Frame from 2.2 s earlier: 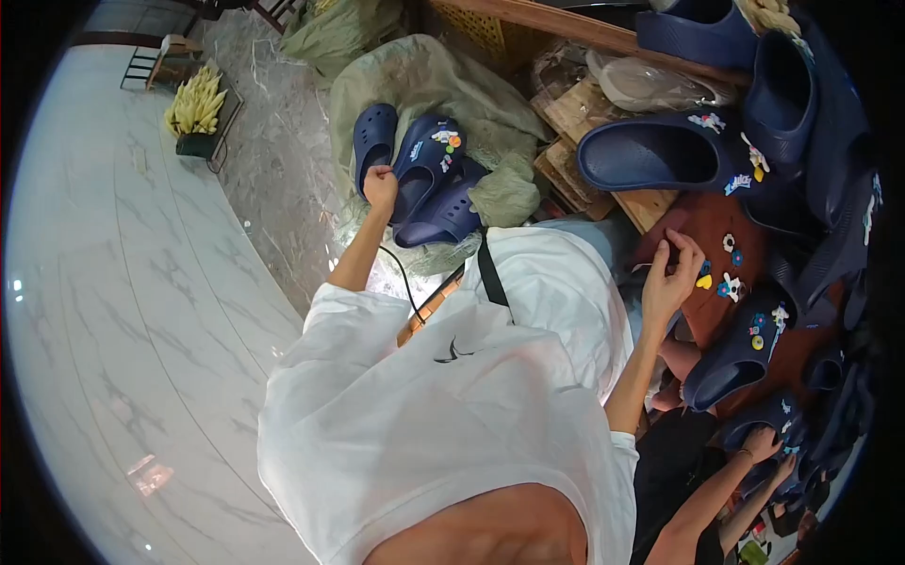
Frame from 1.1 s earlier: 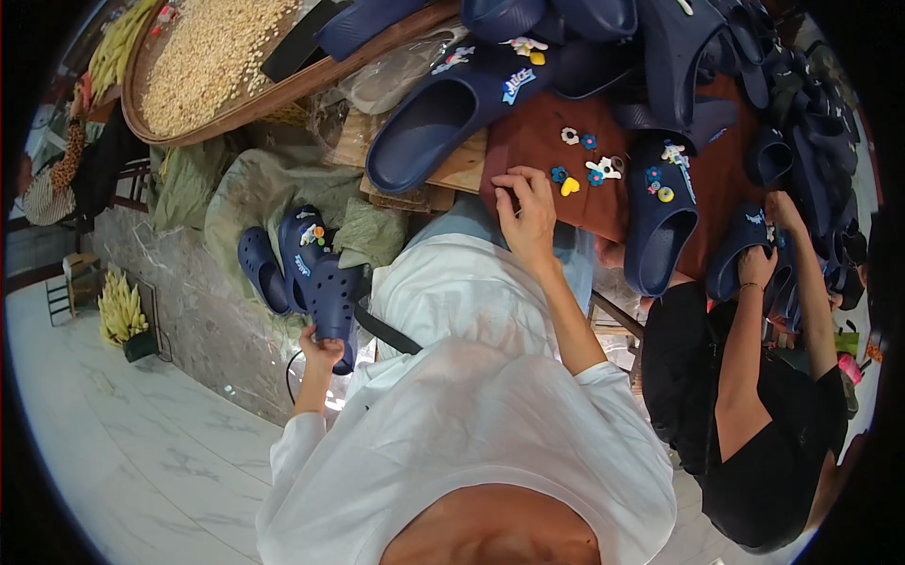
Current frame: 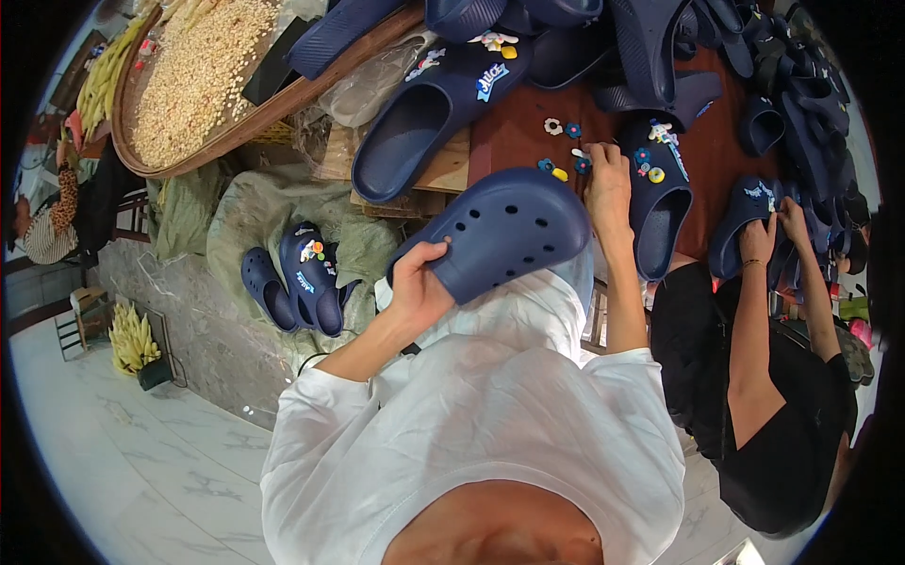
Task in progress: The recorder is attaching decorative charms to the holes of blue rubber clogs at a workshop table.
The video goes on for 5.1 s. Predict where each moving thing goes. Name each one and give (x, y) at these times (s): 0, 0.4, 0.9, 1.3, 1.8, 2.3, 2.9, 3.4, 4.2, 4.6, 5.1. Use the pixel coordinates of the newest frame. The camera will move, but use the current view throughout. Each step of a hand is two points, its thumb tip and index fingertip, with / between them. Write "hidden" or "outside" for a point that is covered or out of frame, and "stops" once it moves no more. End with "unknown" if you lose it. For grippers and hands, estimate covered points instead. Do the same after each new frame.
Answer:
navy rubber clog: (495, 233) (485, 204) (454, 212) (446, 216) (454, 209) (453, 212) (477, 203) (467, 214) (444, 227) (439, 225) (465, 216)
white bunny charm: (584, 155) (584, 138) (517, 192) (482, 209) (474, 210) (446, 213) (449, 194) (462, 205) (468, 228) (455, 222) (430, 211)
yellow heart charm: (560, 174) (560, 174) (560, 174) (560, 174) (560, 174) (560, 174) (566, 182) (529, 186) (514, 200) (500, 191) (469, 183)
left hand: (439, 247)/(460, 233) (455, 212)/(468, 192) (478, 223)/(473, 199) (484, 227)/(480, 200) (477, 208)/(468, 193) (438, 212)/(438, 202) (452, 204)/(462, 186) (444, 220)/(474, 191) (473, 268)/(477, 235) (461, 258)/(476, 218) (417, 222)/(442, 201)
right hand: (596, 176)/(589, 146) (596, 156)/(592, 137) (534, 202)/(520, 189) (501, 207)/(497, 196) (500, 211)/(490, 195) (507, 223)/(498, 204) (560, 188)/(564, 174) (539, 190)/(544, 180) (525, 202)/(534, 156) (511, 196)/(518, 152) (555, 166)/(557, 147)

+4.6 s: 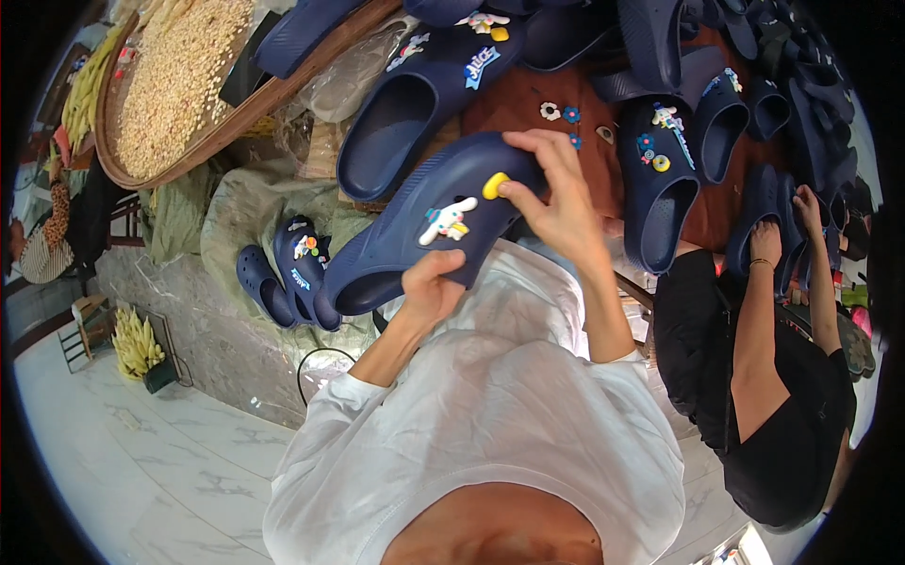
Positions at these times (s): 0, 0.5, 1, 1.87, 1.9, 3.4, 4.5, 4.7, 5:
navy rubber clog: (431, 223) (458, 210) (466, 192) (474, 181) (475, 182) (442, 210) (470, 208) stops
white bunny charm: (448, 220) (421, 208) (426, 188) (435, 180) (436, 181) (448, 207) (448, 201) stops
yellow heart charm: (495, 185) (463, 175) (465, 153) (473, 140) (474, 140) (494, 165) (492, 164) (489, 162) (485, 160)
pink flower charm: (550, 112) (550, 112) (550, 112) (558, 129) (559, 130) (522, 167) (520, 163) (519, 156) (516, 154)
left hand: (455, 258)/(470, 213) (408, 221)/(434, 195) (423, 197)/(442, 178) (451, 195)/(461, 167) (452, 196)/(461, 168) (477, 240)/(473, 213) (467, 227)/(475, 190) (476, 255)/(478, 215) (470, 257)/(474, 213)
right hand: (506, 191)/(512, 143) (554, 154)/(555, 134) (553, 142)/(555, 119) (570, 138)/(572, 124) (567, 138)/(570, 124) (523, 165)/(525, 124) (515, 172)/(536, 131) (509, 166)/(528, 128) (506, 163)/(524, 128)

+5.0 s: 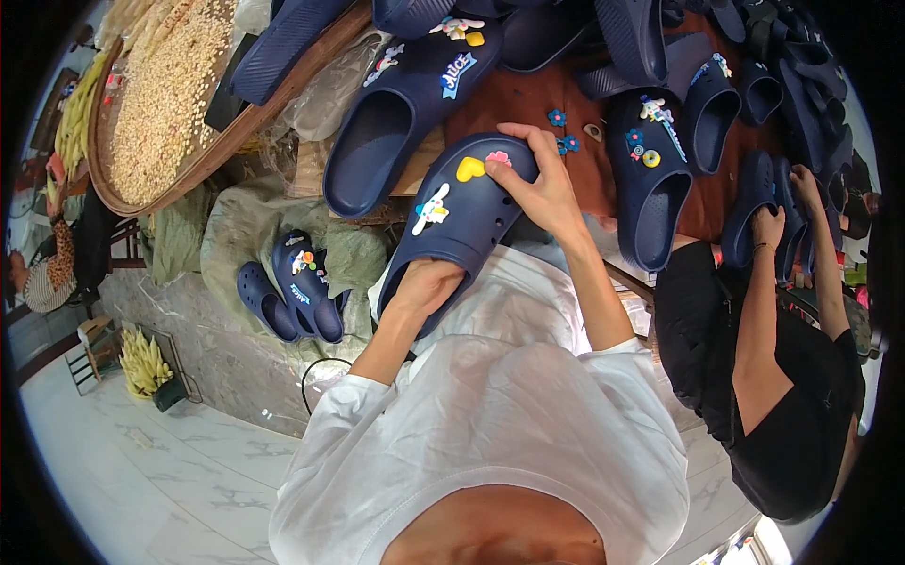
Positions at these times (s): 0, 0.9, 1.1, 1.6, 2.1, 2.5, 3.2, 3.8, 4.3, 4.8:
white bunny charm: (431, 209) (428, 196) (431, 195) (430, 223) (413, 210) (414, 206) (418, 202) (426, 216) (419, 218) (410, 206)
yellow heart charm: (470, 168) (465, 152) (467, 153) (466, 171) (446, 165) (448, 160) (448, 154) (457, 163) (448, 166) (439, 158)
pink flower charm: (498, 161) (492, 146) (495, 145) (495, 162) (471, 155) (476, 150) (474, 141) (483, 151) (475, 152) (464, 145)
blue flower charm: (570, 144) (562, 145) (521, 169) (516, 177) (496, 168) (500, 164) (499, 153) (507, 162) (501, 165) (490, 158)
blue flower charm: (556, 117) (556, 117) (556, 117) (556, 117) (556, 117) (556, 117) (498, 172) (498, 183) (493, 186) (483, 179)
left hand: (461, 267)/(463, 221) (464, 190)/(474, 178) (465, 191)/(475, 178) (455, 214)/(468, 201) (453, 200)/(470, 190) (450, 201)/(467, 190) (452, 187)/(472, 178) (451, 207)/(467, 188) (444, 209)/(460, 189) (433, 207)/(437, 192)
right hand: (490, 170)/(506, 132) (564, 153)/(569, 142) (528, 173)/(531, 159) (518, 182)/(528, 140) (505, 172)/(514, 138) (566, 128)/(564, 111) (509, 186)/(513, 170) (504, 195)/(512, 162) (493, 193)/(506, 150) (574, 156)/(577, 127)

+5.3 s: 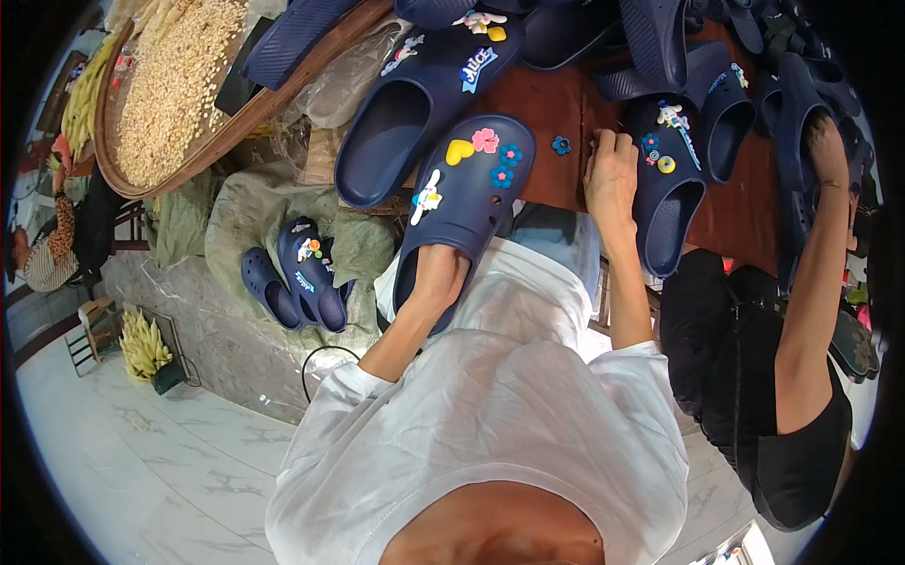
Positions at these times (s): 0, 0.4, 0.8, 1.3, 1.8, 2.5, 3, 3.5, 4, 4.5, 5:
navy rubber clog: (464, 202) (466, 200) (474, 194) (473, 194) (475, 196) (472, 193) (472, 196) (476, 192) (471, 194) (484, 186) (484, 188)
blue flower charm: (560, 144) (560, 144) (560, 144) (560, 144) (560, 144) (560, 144) (558, 145) (519, 211) (497, 219) (487, 215) (488, 219)
small brown charm: (595, 143) (590, 154) (504, 191) (505, 194) (507, 197) (503, 194) (503, 196) (506, 192) (502, 199) (496, 204) (495, 208)
left hand: (452, 221)/(453, 198) (464, 232)/(461, 205) (471, 226)/(466, 198) (476, 228)/(472, 200) (481, 231)/(476, 202) (475, 232)/(469, 197) (467, 233)/(464, 200) (487, 239)/(484, 202) (491, 234)/(483, 206) stops
right hand: (599, 154)/(598, 134) (588, 161)/(596, 151) (509, 204)/(515, 191) (516, 198)/(518, 186) (520, 198)/(520, 191) (528, 191)/(528, 176) (561, 154)/(567, 138) (530, 212)/(524, 201) (505, 222)/(507, 212) (496, 222)/(505, 218) (500, 226)/(504, 224)

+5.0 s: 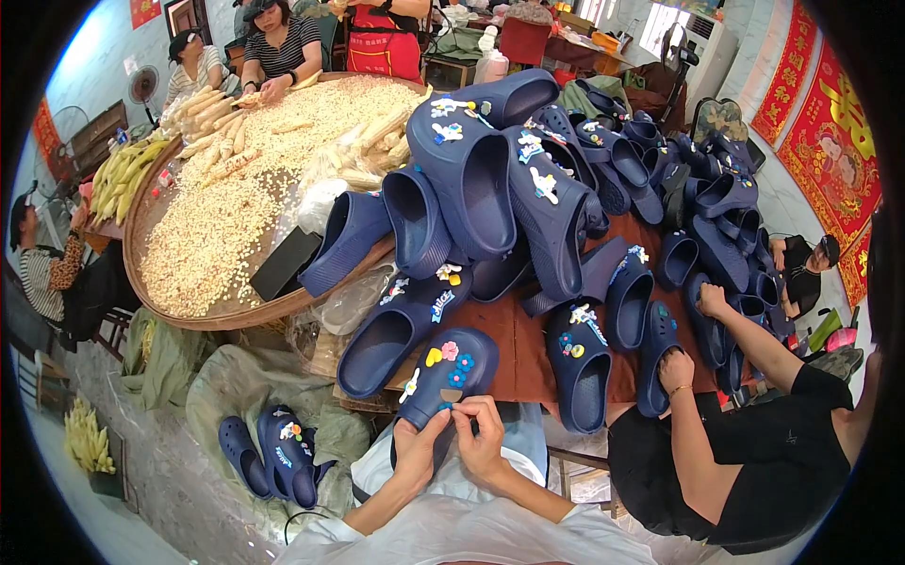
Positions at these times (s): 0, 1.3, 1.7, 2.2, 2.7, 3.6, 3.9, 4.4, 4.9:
navy rubber clog: (444, 386) (448, 404) (462, 395) (226, 442) (221, 437) (263, 436) (281, 419) stops
white bunny charm: (410, 386) (426, 387) (422, 386) (222, 396) (215, 409) hidden hidden hidden hidden
yellow heart charm: (434, 356) (461, 363) (468, 352) (239, 370) (226, 395) (269, 399) (276, 395) hidden hidden
pink flower charm: (450, 350) (486, 361) (499, 347) (258, 362) (234, 390) (277, 393) (284, 391) hidden hidden
blue flower charm: (465, 363) (494, 379) (502, 374) (277, 376) (246, 395) hidden hidden hidden hidden
blue flower charm: (458, 379) (484, 392) (490, 390) (269, 394) (244, 402) hidden hidden hidden hidden
blue flower charm: (447, 407) (461, 420) (468, 426) (259, 431) (243, 418) hidden hidden hidden hidden
small brown charm: (451, 394) (473, 406) (479, 408) (263, 413) (243, 409) hidden hidden hidden hidden
left hand: (447, 414)/(442, 399) (468, 420)/(457, 410) (469, 439)/(457, 410) (240, 434)/(244, 416) (237, 412)/(236, 423) (280, 410)/(276, 415) (247, 408)/(243, 402) (382, 347)/(394, 332) (475, 273)/(491, 232)
right hand: (456, 411)/(459, 409) (509, 382)/(521, 363) (528, 374)/(536, 347) (475, 376)/(477, 356) (492, 381)/(493, 366) (480, 387)/(478, 376) (480, 389)/(478, 378) (493, 326)/(513, 301) (483, 295)/(512, 286)

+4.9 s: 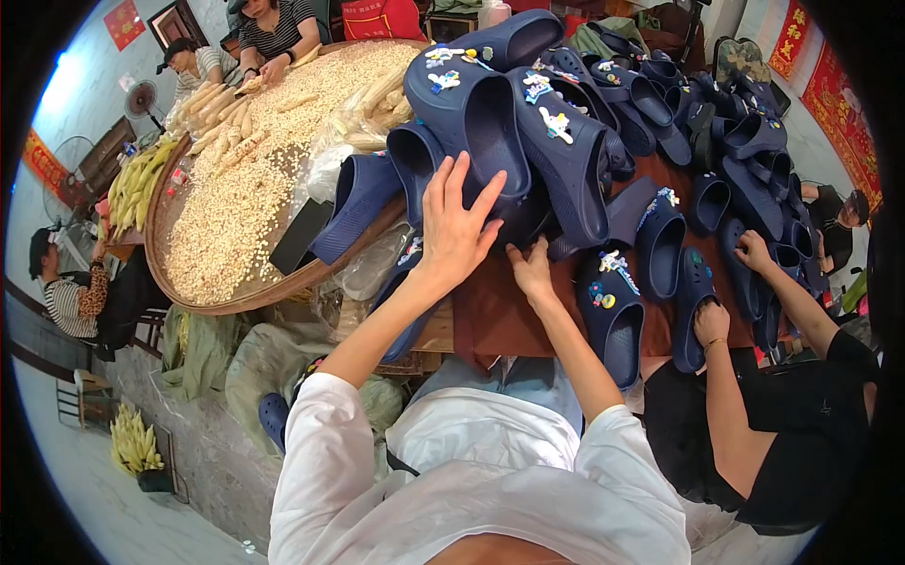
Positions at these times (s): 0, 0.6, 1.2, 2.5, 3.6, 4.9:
plain navy rubber clog: (520, 226) (525, 216) (529, 253) (518, 320) (487, 346) (262, 431)
navy clog with cartoon charms: (563, 155) (563, 155) (577, 186) (616, 230) stops
left hand: (494, 224)/(504, 178) (555, 242)/(546, 215) (550, 197)/(538, 192) (504, 301)/(524, 288) (474, 333)/(487, 305) (247, 423)/(241, 413)
right hand: (509, 246)/(539, 235) (515, 251)/(540, 231) (527, 271)/(565, 247) (506, 370)/(535, 336) (531, 332)/(544, 311) (547, 297)/(544, 287)

